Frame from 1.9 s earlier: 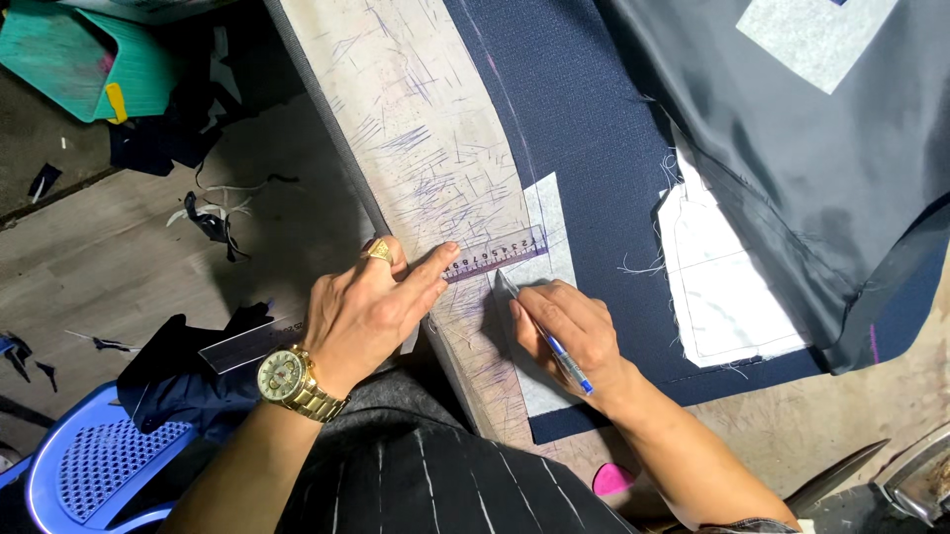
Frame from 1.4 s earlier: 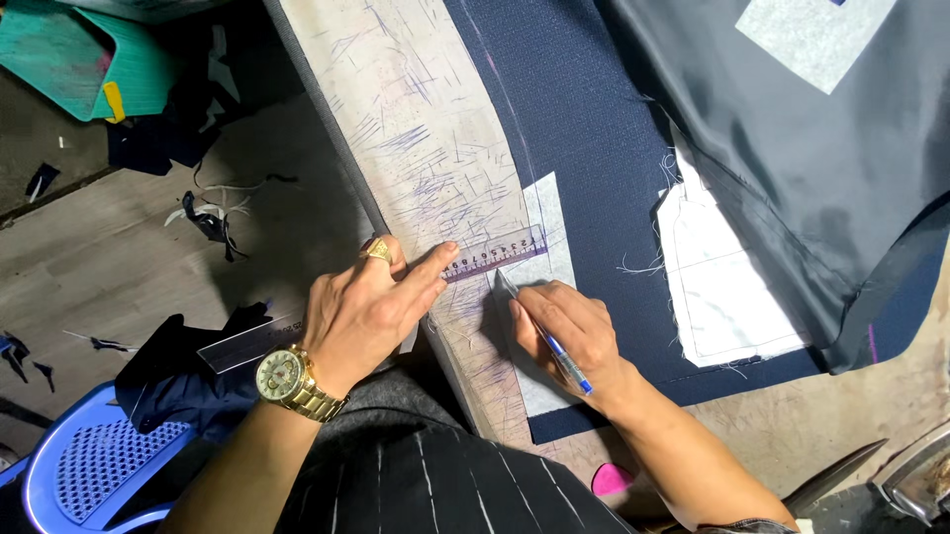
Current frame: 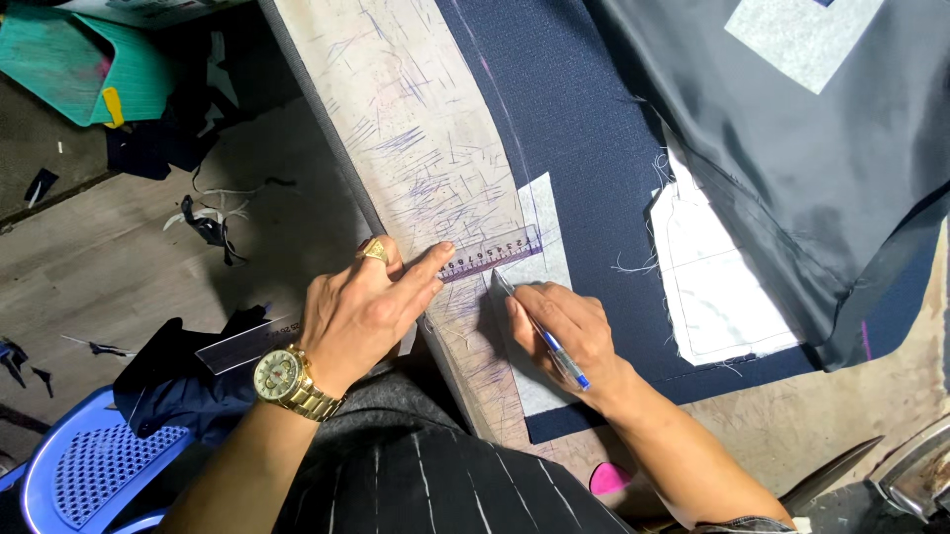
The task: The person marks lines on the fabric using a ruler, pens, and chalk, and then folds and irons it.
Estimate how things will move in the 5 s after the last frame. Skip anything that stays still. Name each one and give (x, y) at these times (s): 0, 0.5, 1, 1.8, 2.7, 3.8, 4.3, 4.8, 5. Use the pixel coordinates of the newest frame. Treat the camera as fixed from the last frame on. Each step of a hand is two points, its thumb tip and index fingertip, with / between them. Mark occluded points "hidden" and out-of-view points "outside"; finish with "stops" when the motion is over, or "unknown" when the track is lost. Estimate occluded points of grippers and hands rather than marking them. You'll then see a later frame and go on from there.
clear plastic ruler: (370, 300) (387, 275) hidden hidden hidden (485, 97) (582, 368) (573, 356) (578, 372)
blue ballpoint pen: (542, 331) (600, 345) (571, 410) (605, 419) (571, 421) (509, 454) (506, 438) (519, 439) (525, 437)
dark rectangular weight block: hidden hidden outside outside (634, 330) (674, 430) stops
navy jacket panel with gray lining: (705, 193) (705, 193) (765, 134) (831, 218) (798, 268) (796, 338) stops
left hand: (432, 286)/(452, 246) (430, 277)/(438, 236) (775, 183)/(791, 183) outside (573, 327)/(649, 328) (407, 64)/(409, 45) (548, 279)/(560, 342) (531, 285)/(549, 341) (585, 327)/(603, 373)
right hand: (513, 303)/(507, 302) (563, 314)/(550, 313) (574, 385)/(600, 375) (629, 398)/(638, 400) (585, 411)/(605, 417) (525, 439)/(540, 437) (536, 428)/(538, 434) (545, 432)/(546, 438) (556, 433)/(556, 438)

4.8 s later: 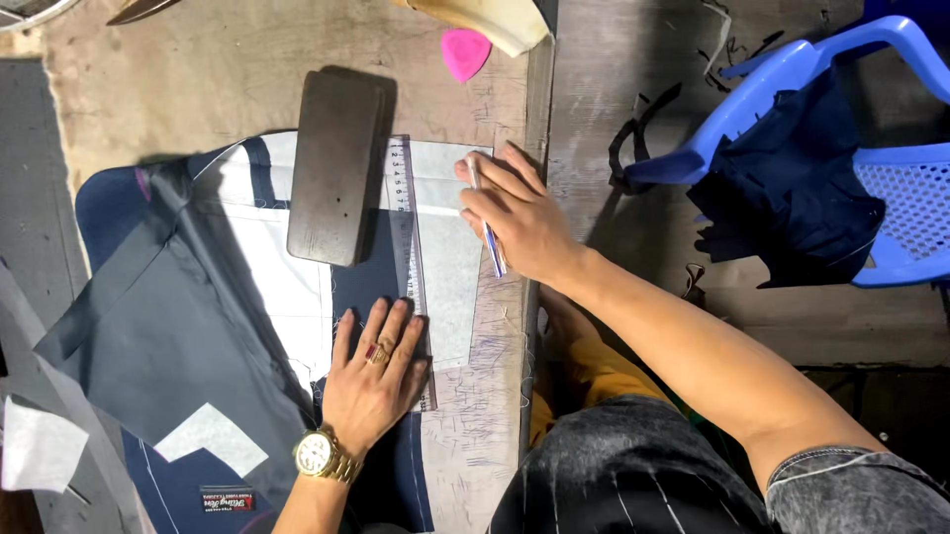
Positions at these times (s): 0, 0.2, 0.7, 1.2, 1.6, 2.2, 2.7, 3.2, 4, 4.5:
clear plastic ruler: (410, 273) (409, 272) (409, 272) (414, 277) (454, 248) (421, 257) (446, 247) (456, 247) stops
blue ballpoint pen: (485, 217) (478, 224) (473, 212) (495, 203) (503, 176) (502, 184) (505, 189) (502, 179) (510, 170) (510, 172)
left hand: (422, 357)/(423, 316) (391, 317)/(387, 283) (289, 161)/(283, 126) (432, 336)/(421, 287) (456, 323)/(457, 273) (440, 369)/(427, 322) (442, 360)/(443, 311) (445, 359)/(448, 312) stops
right hand: (459, 215)/(460, 205) (448, 218)/(450, 207) (443, 206)/(448, 194) (480, 188)/(476, 183) (482, 162)/(479, 160) (478, 168)/(476, 164) (478, 171)/(478, 168) (479, 164)/(481, 165) (492, 155)/(485, 157) (495, 154)/(484, 155)

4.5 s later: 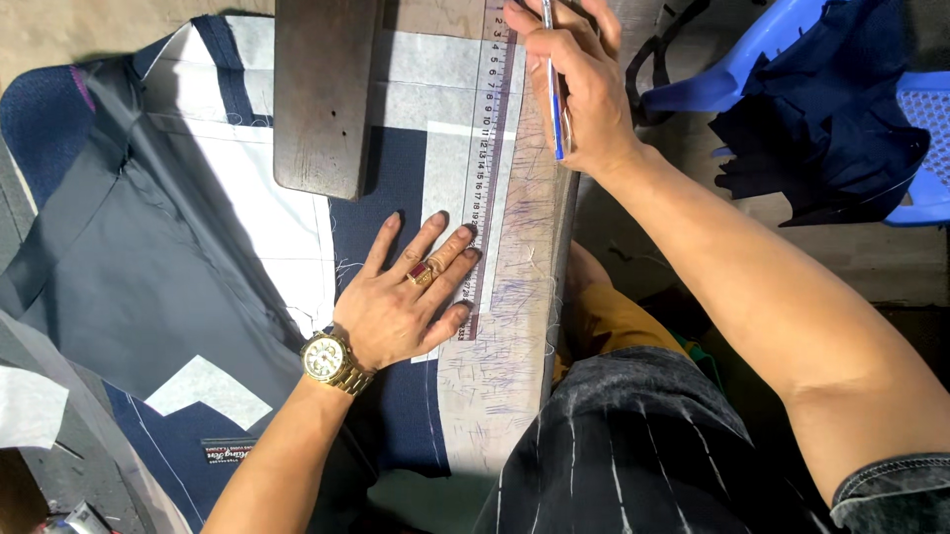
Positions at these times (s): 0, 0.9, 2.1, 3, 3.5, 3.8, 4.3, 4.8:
left hand: (469, 305)/(476, 255) (472, 303)/(477, 253) (465, 309)/(471, 251) (461, 311)/(466, 251) (460, 310)/(468, 250) (460, 309)/(468, 252) (461, 267)/(476, 233) (464, 234)/(475, 178)

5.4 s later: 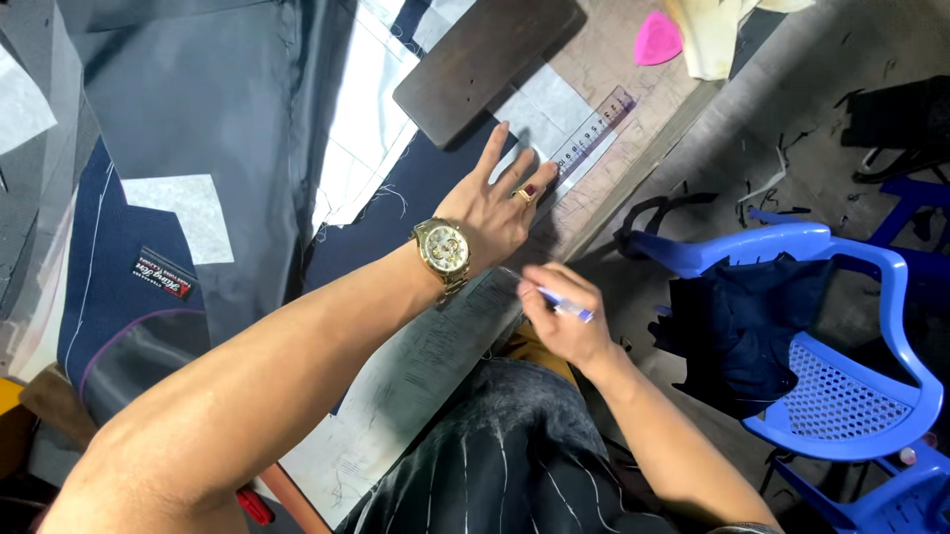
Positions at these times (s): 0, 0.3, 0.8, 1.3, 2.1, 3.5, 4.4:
clear plastic ruler: (528, 202) (529, 200) (527, 198) (533, 198) (546, 197) (534, 195) (519, 268)
blue ballpoint pen: (549, 295) (528, 314) (466, 346) (528, 284) (625, 142) (564, 239) (728, 128)
left hand: (494, 230)/(536, 197) (492, 227)/(533, 196) (494, 226)/(534, 194) (507, 220)/(540, 190) (498, 232)/(532, 195) (552, 178)/(567, 150) (529, 265)/(490, 203)
right hand: (517, 289)/(514, 287) (504, 297)/(506, 298) (454, 335)/(458, 332) (503, 289)/(508, 288) (608, 142)/(605, 112) (544, 221)/(555, 221) (702, 126)/(682, 156)

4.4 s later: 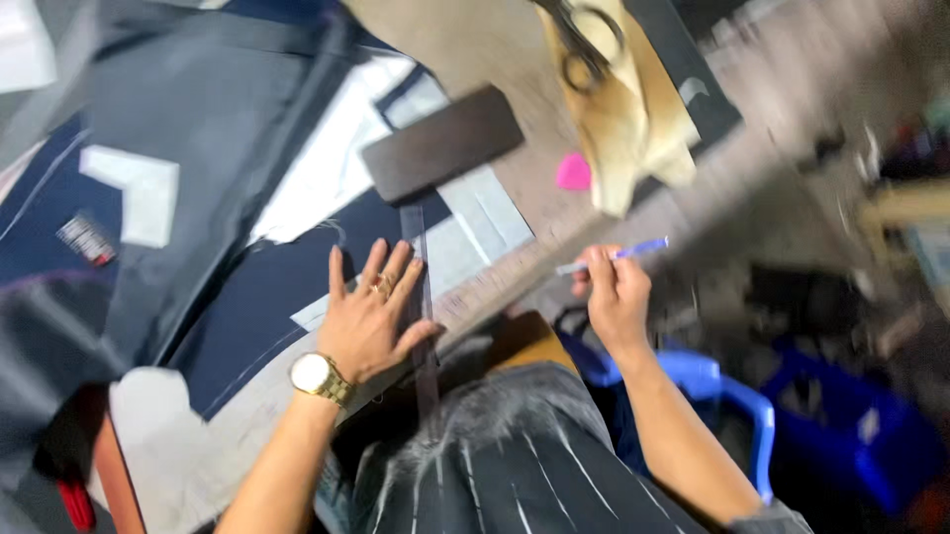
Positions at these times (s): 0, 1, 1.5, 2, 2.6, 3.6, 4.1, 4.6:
clear plastic ruler: (422, 319) (249, 354) (249, 354) (339, 342) (482, 276) (499, 267) stops
blue ballpoint pen: (615, 255) (398, 234) (368, 226) stops
red pen: hidden hidden outside (565, 229) (577, 225) (545, 231) stops
left hand: (437, 323)/(420, 262) outside outside (343, 352)/(314, 360) (509, 274)/(470, 255) (524, 276)/(485, 234) stops
right hand: (595, 248)/(580, 267) (390, 249)/(402, 237) (310, 258)/(319, 248) (520, 230)/(519, 232) (538, 223)/(534, 219) (513, 230)/(514, 238) stops

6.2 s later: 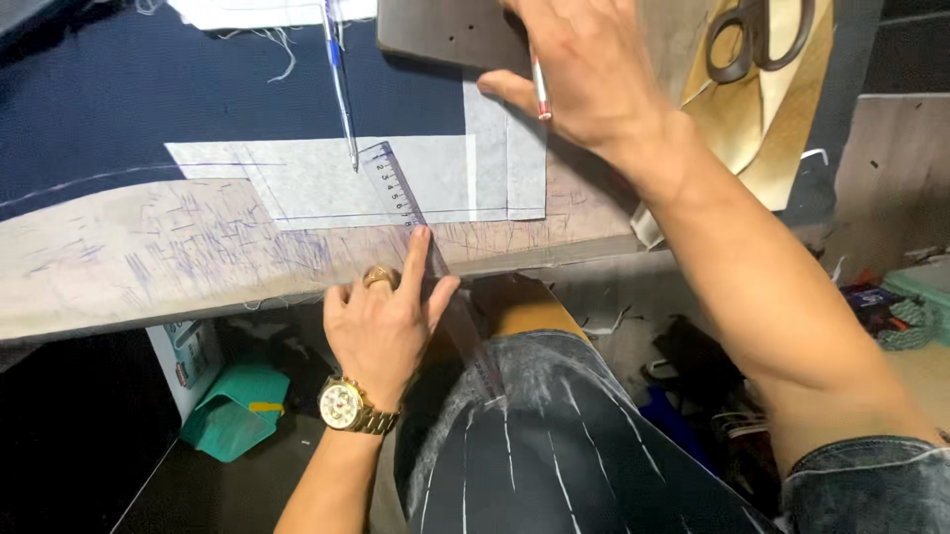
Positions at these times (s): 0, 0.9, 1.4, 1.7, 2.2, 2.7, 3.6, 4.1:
clear plastic ruler: (432, 270) outside outside hidden hidden hidden hidden hidden
blue ballpoint pen: (340, 82) (367, 54) outside outside hidden hidden hidden hidden
red pen: (537, 77) (400, 85) outside hidden hidden hidden hidden hidden
dark rectangular weight block: (490, 22) outside outside outside outside outside outside hidden
navy jacket panel with gray lining: (163, 52) (163, 52) (163, 52) (163, 52) (163, 52) outside outside outside
left hand: (460, 271)/(422, 228) outside outside unknown
right hand: (488, 90)/(521, 24) (358, 77)/(377, 64) outside unknown

